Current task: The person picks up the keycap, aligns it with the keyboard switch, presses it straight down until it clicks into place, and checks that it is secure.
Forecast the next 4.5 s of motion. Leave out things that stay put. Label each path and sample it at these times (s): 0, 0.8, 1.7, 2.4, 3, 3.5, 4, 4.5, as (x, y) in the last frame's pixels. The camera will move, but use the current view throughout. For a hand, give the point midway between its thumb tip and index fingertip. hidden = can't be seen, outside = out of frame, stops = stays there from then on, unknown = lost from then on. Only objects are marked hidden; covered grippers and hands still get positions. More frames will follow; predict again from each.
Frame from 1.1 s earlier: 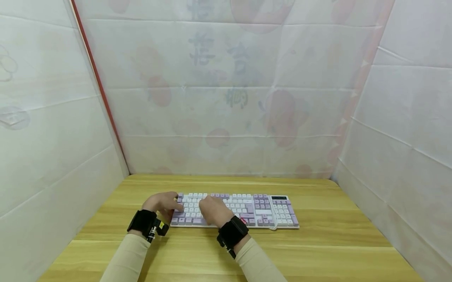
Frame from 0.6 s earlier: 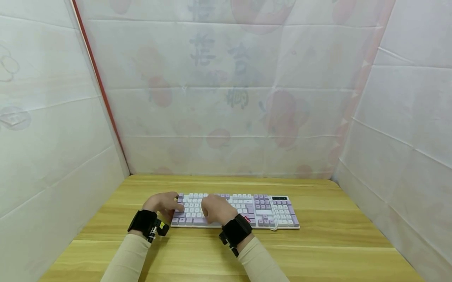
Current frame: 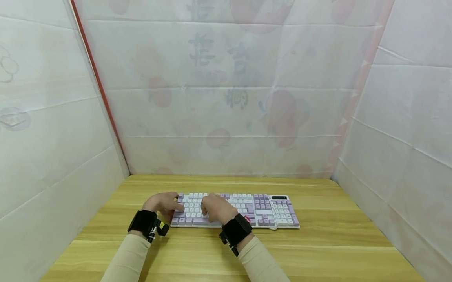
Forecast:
right hand: (209, 221) (209, 222) (216, 216) (214, 211) (213, 212) (214, 212) (213, 212) (211, 209)

